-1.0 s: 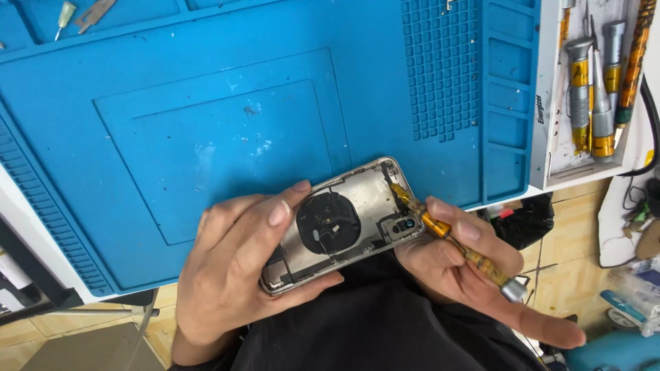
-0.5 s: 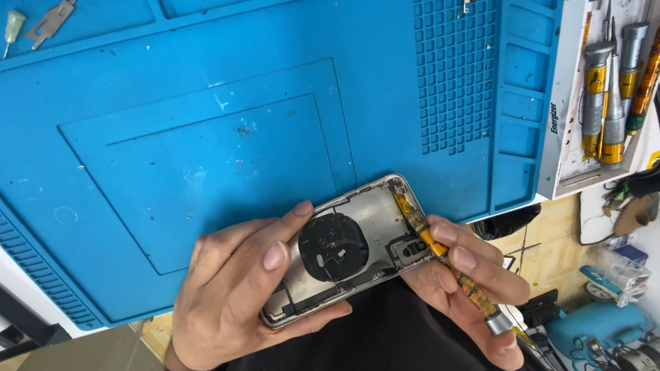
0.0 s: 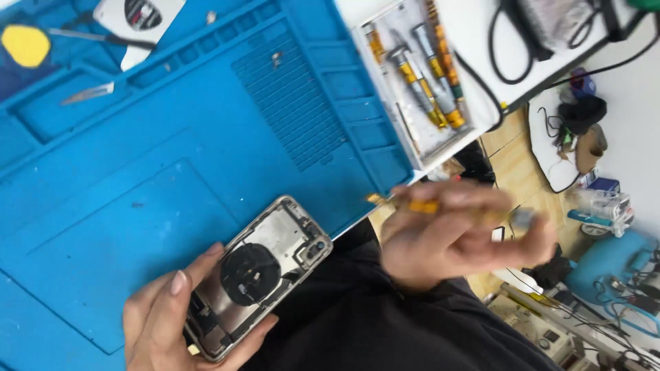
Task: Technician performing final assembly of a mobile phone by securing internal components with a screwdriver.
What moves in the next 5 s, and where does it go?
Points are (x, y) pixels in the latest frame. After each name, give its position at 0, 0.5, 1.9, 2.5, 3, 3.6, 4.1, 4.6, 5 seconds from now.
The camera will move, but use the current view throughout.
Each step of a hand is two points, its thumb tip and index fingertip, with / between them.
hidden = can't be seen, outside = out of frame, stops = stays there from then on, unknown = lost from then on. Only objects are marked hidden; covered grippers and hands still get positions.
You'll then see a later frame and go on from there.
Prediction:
open phone housing with black charging coil: (258, 276) (262, 302) (265, 335) (244, 279) (247, 254) (247, 248) (192, 305) (187, 324) (193, 288)
screwdriver wrapped in amber tape: (449, 210) (400, 90) stops
silver screwdriver with yellow plus-marked band: (416, 82) (416, 82) (475, 51) (387, 262) (364, 250) (369, 246) (387, 219) (327, 241) hidden
left hand: (276, 305)/(179, 273) (271, 329)/(194, 288) (275, 354)/(195, 336) (269, 312)/(172, 275) (270, 298)/(212, 261) (260, 285)/(217, 258) (242, 316)/(99, 333) (253, 355)/outside (281, 299)/(156, 339)
right hand: (474, 194)/(539, 226) (506, 100)/(493, 84) (515, 53)/(545, 46) (377, 274)/(448, 304) (353, 265)/(370, 230) (374, 269)/(399, 245) (389, 234)/(450, 232) (297, 270)/(339, 338) outside

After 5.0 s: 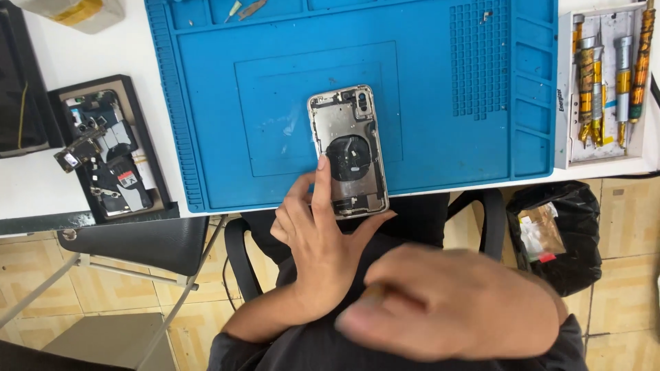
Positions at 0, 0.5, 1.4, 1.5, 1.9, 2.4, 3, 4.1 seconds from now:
open phone housing with black charging coil: (349, 153) (347, 151) (338, 146) (336, 142) (334, 137) (335, 139) (336, 138) (331, 153)
silver screwdriver with yellow plus-marked band: hidden hidden (372, 55) (346, 60) (327, 73) (337, 84) (343, 91) hidden
left hand: (392, 208)/(320, 164) (349, 212)/(320, 179) (345, 211)/(323, 159) (342, 205)/(321, 157) (333, 193)/(317, 152) (335, 196)/(316, 153) (335, 196)/(317, 155) (333, 222)/(314, 162)
right hand: (379, 267)/(396, 251) (324, 310)/(321, 305) (338, 73)/(397, 14) (339, 93)/(358, 13) (334, 61)/(299, 85) (336, 77)/(312, 88) (334, 92)/(314, 88) (285, 100)/(257, 83)

